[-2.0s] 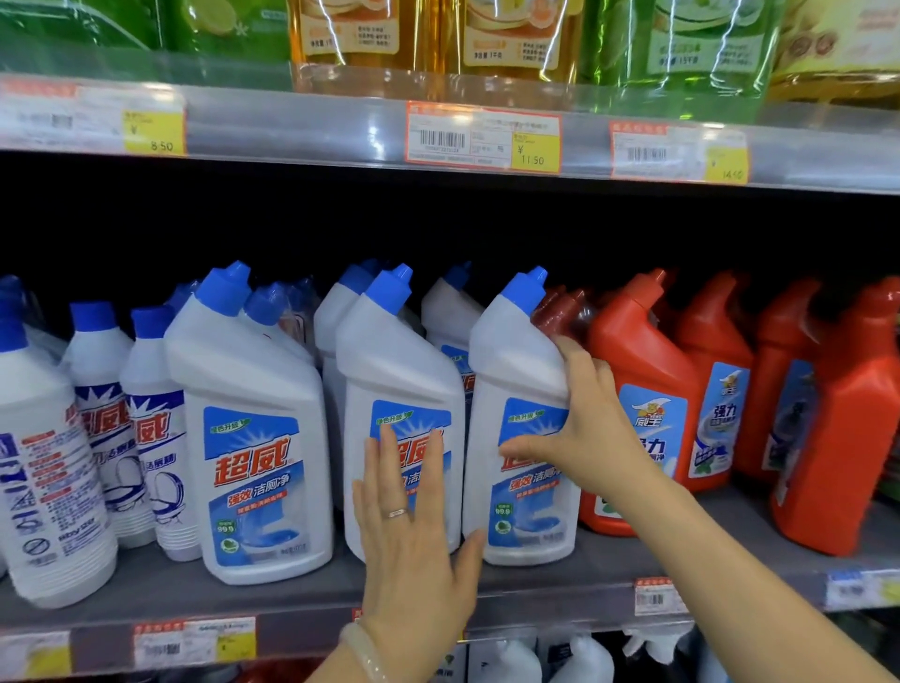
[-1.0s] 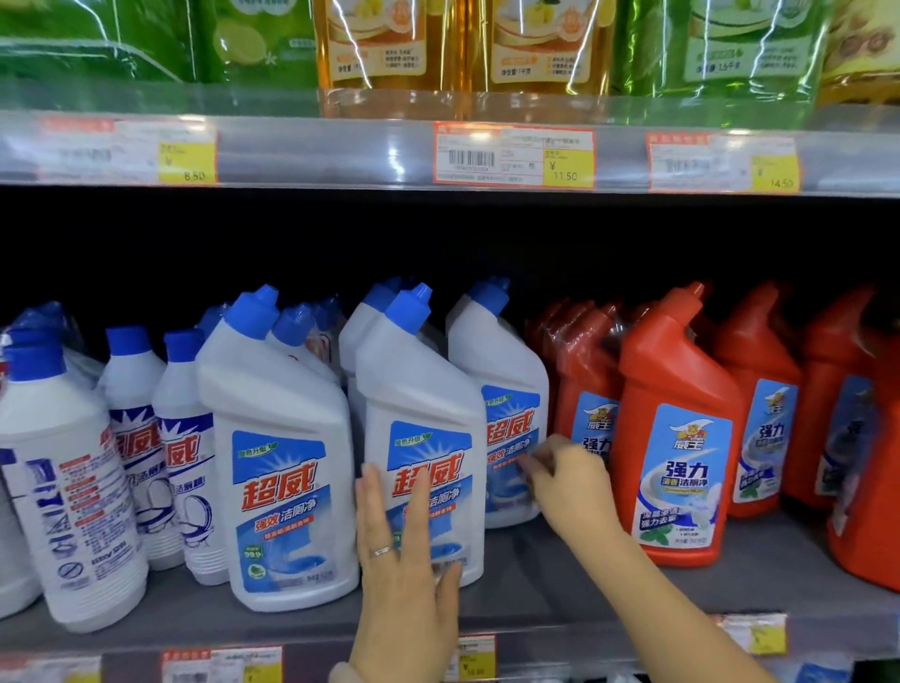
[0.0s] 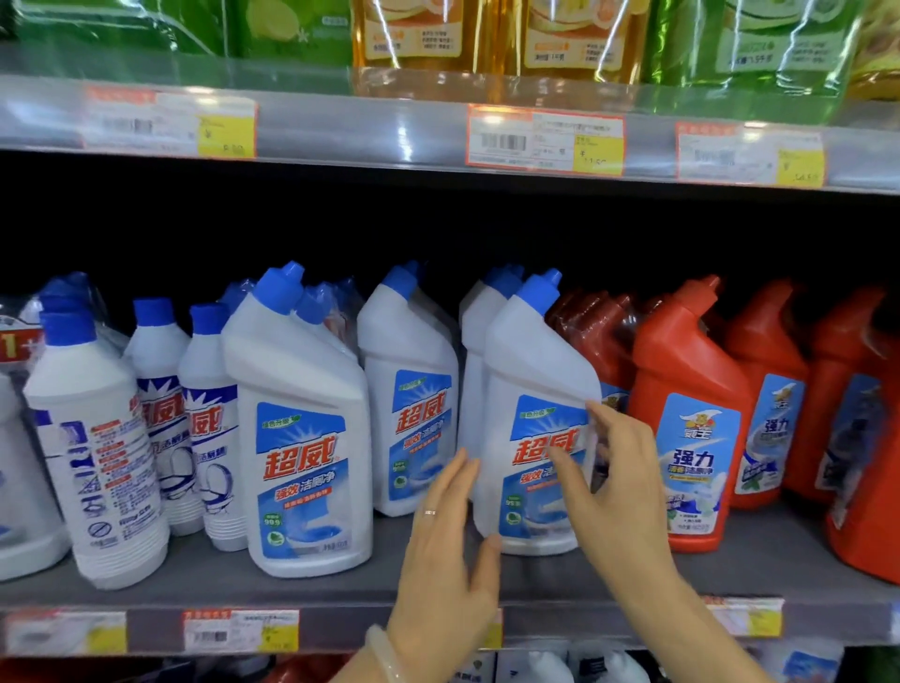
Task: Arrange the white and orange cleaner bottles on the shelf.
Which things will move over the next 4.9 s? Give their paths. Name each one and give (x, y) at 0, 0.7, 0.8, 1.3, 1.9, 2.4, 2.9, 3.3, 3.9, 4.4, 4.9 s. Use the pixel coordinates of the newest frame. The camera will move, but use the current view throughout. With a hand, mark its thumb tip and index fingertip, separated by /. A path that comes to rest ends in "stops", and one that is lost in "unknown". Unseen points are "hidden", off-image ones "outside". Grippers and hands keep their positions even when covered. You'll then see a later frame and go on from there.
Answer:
white angled-neck cleaner bottle with blue cap: (301, 427) (373, 428) (399, 423) (407, 422) (405, 444) stops
orange cleaner bottle: (688, 420) (688, 420) (688, 420) (688, 420) (675, 422) (648, 416) (741, 426) (769, 420) (773, 421) (776, 421) (784, 422)
orange cleaner bottle: (872, 465) (872, 465) (872, 465) (872, 465) (872, 465) (872, 465) (872, 465) (872, 465) (898, 423) (898, 428) outside
left hand: (504, 531)/(489, 450) (386, 508)/(310, 463) (412, 501)/(341, 454) (401, 499)/(329, 456) (677, 531)/(631, 447) (652, 512)/(592, 454) (744, 502)/(679, 452) (775, 493)/(708, 446) (781, 497)/(709, 436) stops
right hand: (544, 447)/(572, 407) (394, 540)/(389, 452) (415, 534)/(412, 462) (438, 530)/(443, 473) (652, 486)/(699, 443) (663, 485)/(682, 440) (813, 489)/(834, 479) (882, 519)/outside (855, 499)/(888, 486) (850, 352)/outside outside

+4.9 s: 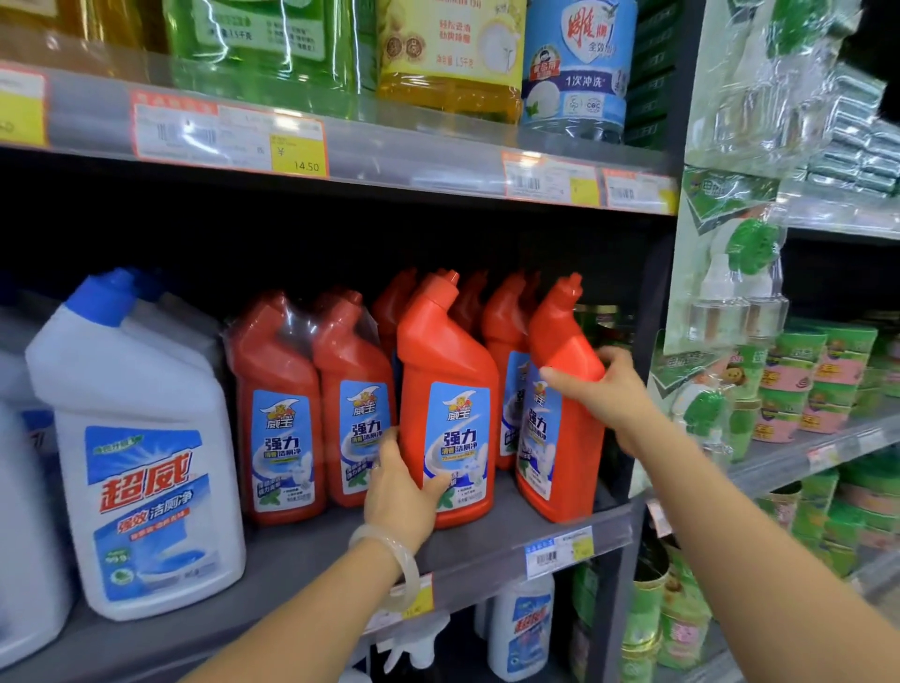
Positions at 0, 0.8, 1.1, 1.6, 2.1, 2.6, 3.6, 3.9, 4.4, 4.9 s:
orange cleaner bottle: (447, 404) (457, 402) (467, 399) (466, 396) (466, 396) (466, 396) (466, 396) (468, 403) (473, 403) (480, 402)
orange cleaner bottle: (561, 404) (552, 393) stops
shrink-wrapped twin pack of orange bottles: (314, 408) (314, 408) (314, 408) (314, 408) (327, 401) (340, 426) (329, 432) (337, 431) stops
left hand: (448, 474)/(402, 427) (458, 471)/(409, 424) (466, 465)/(412, 420) (388, 474)/(317, 443) (355, 495)/(252, 448) (340, 517)/(218, 459) (350, 467)/(304, 386) (359, 353)/(303, 284) (349, 368)/(306, 289) (355, 409)/(299, 290)
right hand: (542, 379)/(586, 355) (569, 402)/(593, 392) (511, 454)/(590, 403) (435, 427)/(448, 382) (305, 320)/(356, 321) (333, 328)/(365, 332) (441, 325)/(457, 315) (424, 334)/(468, 316) (421, 358)/(464, 323) (516, 334)/(567, 315)

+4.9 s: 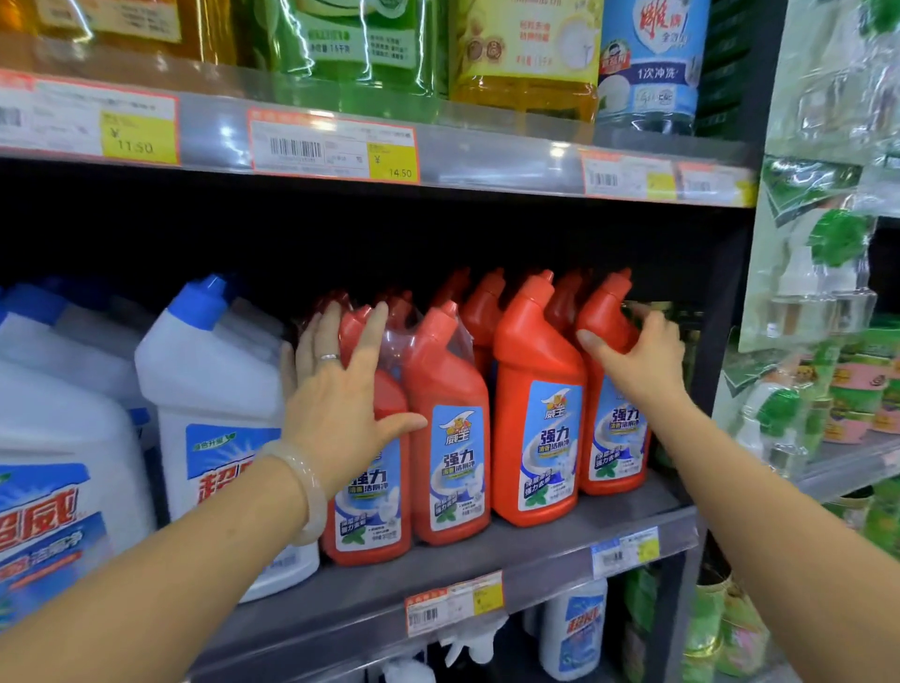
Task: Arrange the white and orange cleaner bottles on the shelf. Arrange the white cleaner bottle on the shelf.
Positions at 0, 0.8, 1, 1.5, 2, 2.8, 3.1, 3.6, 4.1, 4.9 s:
white angled-neck cleaner bottle with blue cap: (222, 437) (222, 437) (222, 437) (232, 450) (217, 470) stops
white angled-neck cleaner bottle with blue cap: (63, 486) (63, 486) (63, 486) (63, 479) (99, 478) stops
orange cleaner bottle: (615, 390) (612, 390) (587, 386) hidden hidden hidden hidden hidden hidden hidden
left hand: (428, 408)/(375, 293) (405, 445)/(355, 333) (280, 512)/(190, 432) (116, 531)/outside outside outside outside outside outside outside
right hand: (578, 333)/(627, 313) (595, 296)/(637, 295) (389, 359)/(393, 347) (151, 420)/(231, 355) outside outside outside outside outside outside

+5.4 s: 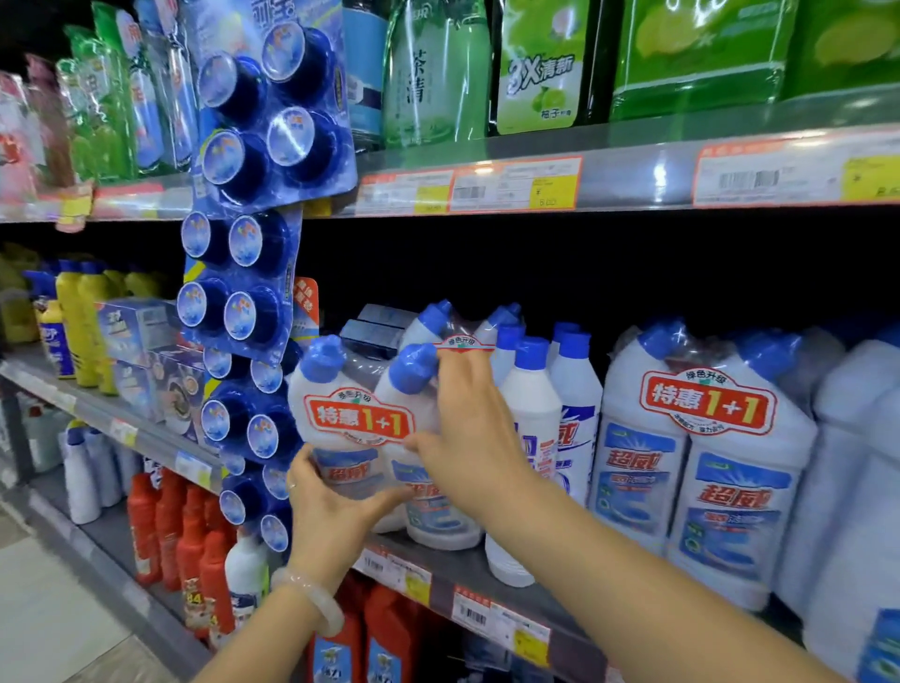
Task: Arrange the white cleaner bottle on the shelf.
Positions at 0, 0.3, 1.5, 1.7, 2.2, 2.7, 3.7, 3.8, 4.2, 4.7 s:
slim white bottle with blue cap: (529, 451) (529, 451) (529, 451) (529, 451) (529, 451) (515, 454) (377, 412) (375, 406) (369, 403) (362, 401)
white 1+1 twin pack of cleaner bottles: (380, 444) (314, 441) (695, 493) (693, 492) (708, 491) stops
white 1+1 twin pack of cleaner bottles: (457, 345) (457, 345) (457, 345) (457, 345) (457, 345) (457, 345) (444, 402) (441, 401) (423, 409) (410, 412)
left hand: (419, 485)/(345, 440) (380, 493)/(305, 453) (793, 575)/(649, 449) (793, 582)/(613, 462) (646, 560)/(539, 505) (541, 522)/(504, 458) (398, 463)/(362, 417) (397, 457)/(363, 413) (374, 469)/(357, 420) (420, 467)/(384, 435)
right hand: (409, 428)/(423, 355) (363, 438)/(363, 366) (769, 450)/(819, 352) (795, 541)/(830, 408) (793, 637)/(809, 547) (514, 492)/(525, 444) (429, 373)/(434, 312) (443, 369)/(432, 319) (443, 371)/(421, 326) (412, 371)/(383, 333)

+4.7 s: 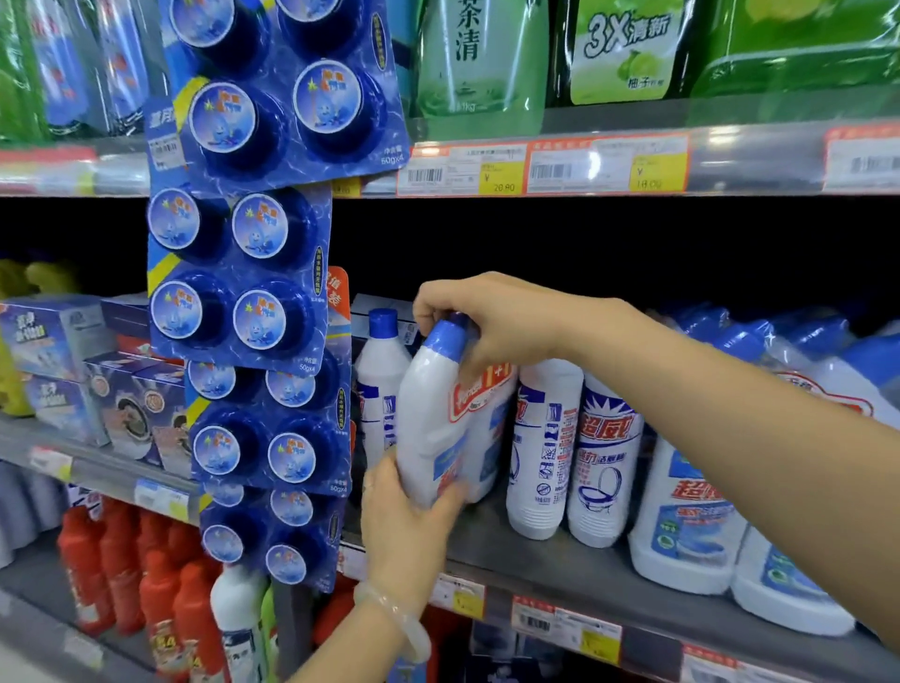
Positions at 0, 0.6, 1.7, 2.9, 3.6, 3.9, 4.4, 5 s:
slim white bottle with blue cap: (382, 401) (382, 401) (382, 401) (382, 401) (382, 401) (385, 407) (431, 410) (447, 399)
slim white bottle with blue cap: (543, 434) (543, 434) (543, 434) (543, 434) (544, 428) (544, 428) (542, 427) (514, 415)
white 1+1 twin pack of cleaner bottles: (454, 420) (399, 432) (779, 493) (772, 488) stops
left hand: (468, 478)/(418, 445) (400, 476)/(365, 464) (733, 518)/(686, 443) (610, 520)/(599, 497) (445, 454)/(358, 417) (449, 455)/(368, 419) (457, 469)/(403, 450) (471, 462)/(434, 419)
right hand: (465, 376)/(430, 335) (473, 431)/(506, 348) (854, 493)/(851, 477) (774, 588)/(831, 609) (524, 330)/(542, 294) (530, 342)/(541, 305) (534, 331)/(540, 302) (496, 342)/(500, 303)

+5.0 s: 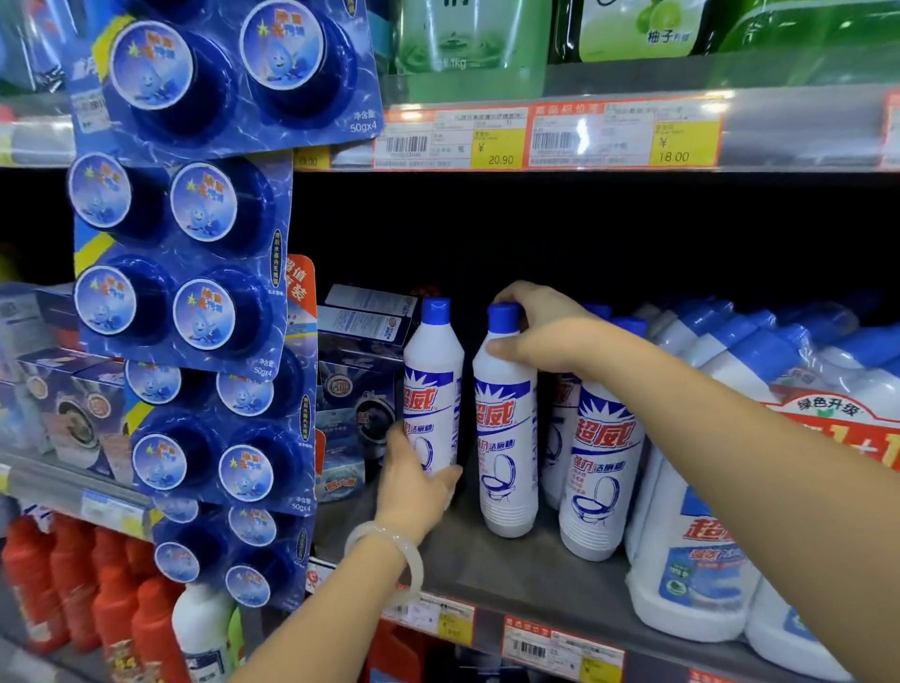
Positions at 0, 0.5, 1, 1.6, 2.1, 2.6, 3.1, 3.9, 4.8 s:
slim white bottle with blue cap: (432, 401) (426, 401) (432, 398) (466, 342) stops
slim white bottle with blue cap: (605, 444) (605, 444) (605, 444) (575, 447) (426, 435) (437, 426) (444, 433) (448, 433) (459, 436)
slim white bottle with blue cap: (565, 415) (565, 415) (565, 415) (574, 413) (580, 411) (572, 431) (511, 441) (515, 440) (525, 445)
slim white bottle with blue cap: (505, 420) (479, 407) (497, 411) stops
left hand: (457, 468)/(417, 422) (455, 464)/(410, 415) (457, 458)/(419, 409) (527, 474)/(457, 402) (478, 487)/(425, 431) (473, 500)/(432, 444) (481, 509)/(442, 443) (483, 518)/(462, 434) (764, 591)/(637, 438)
right hand: (486, 339)/(490, 295) (475, 321)/(482, 291) (553, 307)/(591, 289) (565, 349)/(564, 325) (550, 330)/(568, 287) (568, 342)/(564, 315) (508, 356)/(507, 299) (479, 508)/(510, 425) (849, 627)/outside

